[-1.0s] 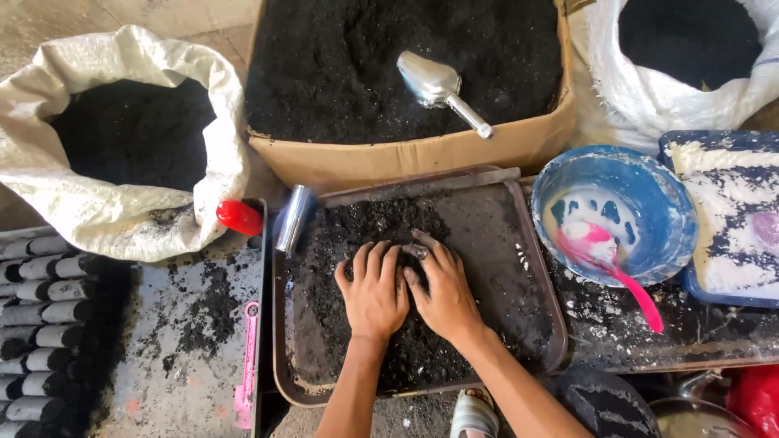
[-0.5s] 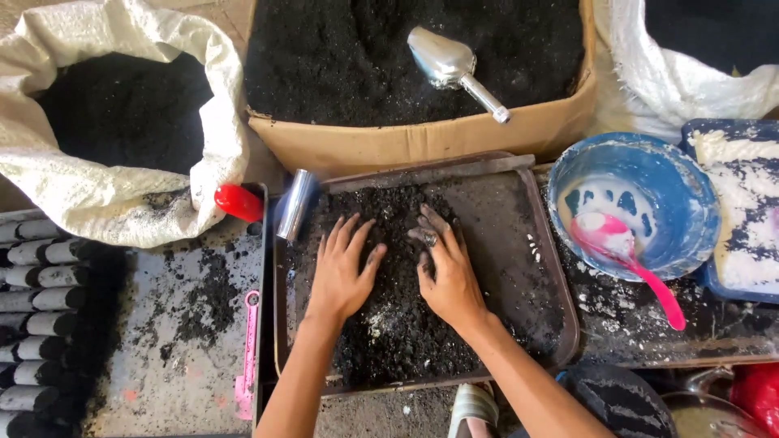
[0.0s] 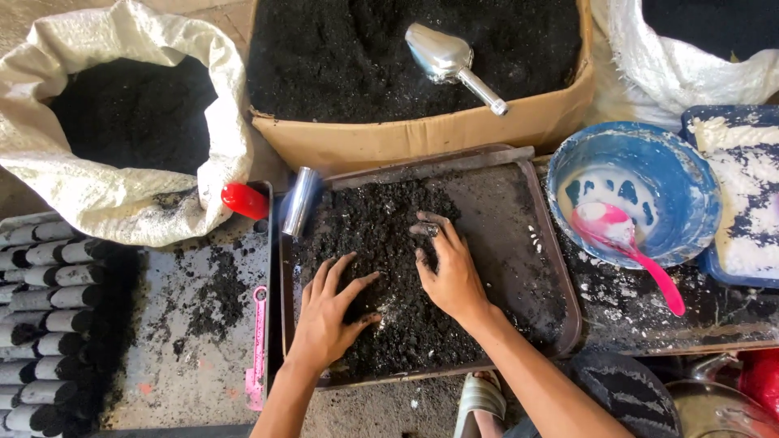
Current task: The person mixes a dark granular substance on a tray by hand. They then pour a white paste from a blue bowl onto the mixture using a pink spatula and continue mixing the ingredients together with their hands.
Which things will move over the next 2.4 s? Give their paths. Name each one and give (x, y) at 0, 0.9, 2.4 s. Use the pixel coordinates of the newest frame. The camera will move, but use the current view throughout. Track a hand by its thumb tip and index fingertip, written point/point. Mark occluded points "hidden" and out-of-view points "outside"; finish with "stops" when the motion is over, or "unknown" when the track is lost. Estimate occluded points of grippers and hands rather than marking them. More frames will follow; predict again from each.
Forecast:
left hand: (381, 317)/(375, 273) (377, 323)/(388, 303) (392, 324)/(350, 246)
right hand: (417, 251)/(412, 230) (423, 252)/(414, 242) (404, 336)/(410, 261)

